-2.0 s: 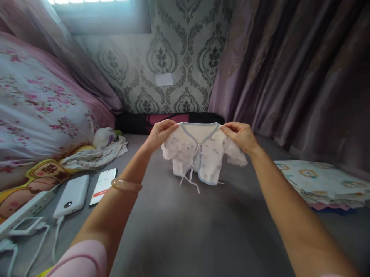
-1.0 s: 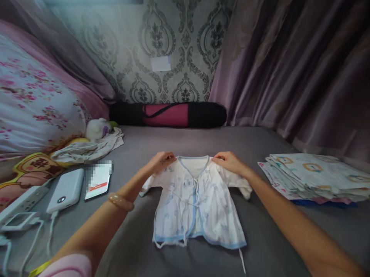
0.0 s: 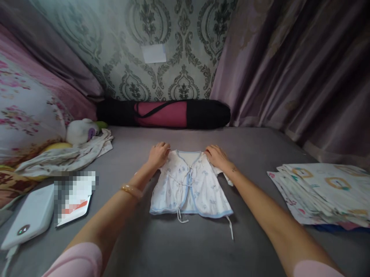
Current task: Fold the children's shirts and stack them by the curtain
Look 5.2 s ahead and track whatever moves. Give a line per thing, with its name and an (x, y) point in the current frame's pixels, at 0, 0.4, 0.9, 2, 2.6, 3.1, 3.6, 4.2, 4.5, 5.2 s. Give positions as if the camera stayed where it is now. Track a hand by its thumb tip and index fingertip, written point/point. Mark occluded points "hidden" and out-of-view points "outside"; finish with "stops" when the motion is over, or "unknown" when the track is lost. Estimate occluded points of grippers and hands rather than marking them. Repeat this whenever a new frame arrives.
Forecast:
left hand: (170, 149)/(171, 148) (179, 161)/(179, 153) (190, 162)/(193, 161) (211, 165)/(210, 157) (212, 166)/(211, 157) (144, 166)/(140, 162) unknown
right hand: (205, 151)/(205, 152) (202, 153)/(197, 152) (226, 167)/(230, 173) (250, 163)/(245, 159) (213, 166)/(212, 157) (212, 166)/(212, 157) (177, 156)/(174, 153) (160, 161)/(166, 152) (159, 162)/(163, 152) unknown

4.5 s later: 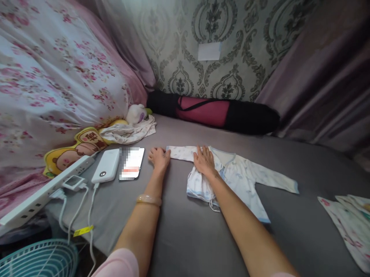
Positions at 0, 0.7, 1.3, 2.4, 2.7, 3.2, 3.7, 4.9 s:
white baby shirt with blue trim: (228, 183) (223, 180) stops
left hand: (169, 151)/(164, 152) (181, 150)/(181, 150) (216, 195)/(214, 192) (198, 174)/(194, 178) (193, 186)/(188, 189) (192, 186)/(188, 188) (186, 186)/(184, 180) (224, 194)/(225, 195)

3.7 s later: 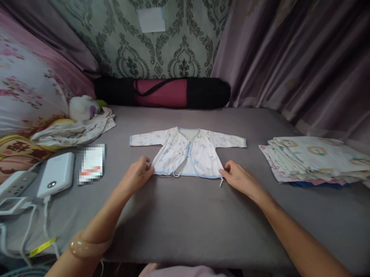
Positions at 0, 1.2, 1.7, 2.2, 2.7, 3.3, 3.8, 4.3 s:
left hand: (154, 166)/(152, 163) (189, 163)/(191, 163) (173, 162)/(176, 161) (166, 166)/(159, 174) (161, 167)/(153, 177) (180, 144)/(182, 147) (185, 146)/(185, 146) (188, 147)/(188, 147)
right hand: (222, 169)/(224, 169) (193, 150)/(188, 149) (196, 167)/(190, 166) (214, 168)/(219, 177) (214, 169)/(223, 178) (194, 141)/(196, 147) (191, 143)/(192, 146) (192, 141)/(192, 144)

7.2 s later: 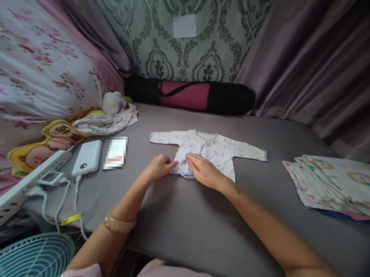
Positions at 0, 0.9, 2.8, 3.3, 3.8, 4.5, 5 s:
left hand: (176, 162)/(170, 169) (172, 168)/(167, 174) (235, 154)/(230, 140) (223, 136)/(220, 136) unknown
right hand: (191, 163)/(185, 159) (175, 183)/(172, 164) (254, 133)/(254, 132) (236, 130)/(232, 129) (243, 133)/(236, 131) (218, 144)/(225, 138) (217, 144)/(222, 138)

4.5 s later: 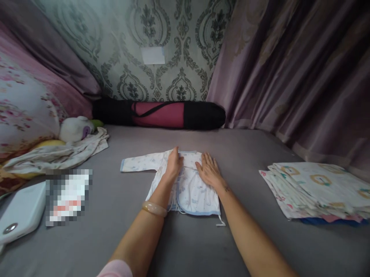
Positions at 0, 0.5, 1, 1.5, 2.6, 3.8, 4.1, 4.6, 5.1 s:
left hand: (181, 158)/(180, 148) (148, 150)/(146, 149) (129, 164)/(127, 160) unknown
right hand: (197, 163)/(203, 155) (196, 162)/(201, 154) (175, 164)/(180, 155) (156, 162)/(162, 153) (187, 162)/(182, 157) (197, 161)/(195, 151) (195, 161)/(193, 155) (182, 166)/(182, 157) (183, 165)/(190, 156)

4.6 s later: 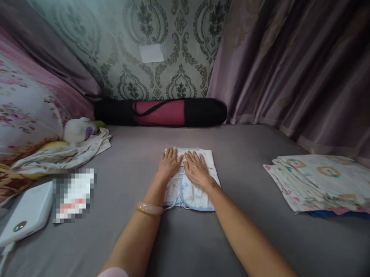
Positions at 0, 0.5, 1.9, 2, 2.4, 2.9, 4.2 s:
white baby shirt with blue trim: (187, 178) (187, 178) (187, 176) (187, 170) (190, 158) stops
left hand: (182, 157)/(176, 150) (181, 156)/(176, 149) (155, 192)/(159, 187) (156, 180)/(161, 177) (166, 146)/(168, 146) (173, 148)/(172, 145) (183, 158)/(183, 151)
right hand: (185, 163)/(185, 154) (186, 161)/(192, 153) (221, 194)/(216, 191) (220, 182)/(216, 179) (214, 148)/(211, 147) (206, 149)/(207, 146) (186, 162)/(185, 152)

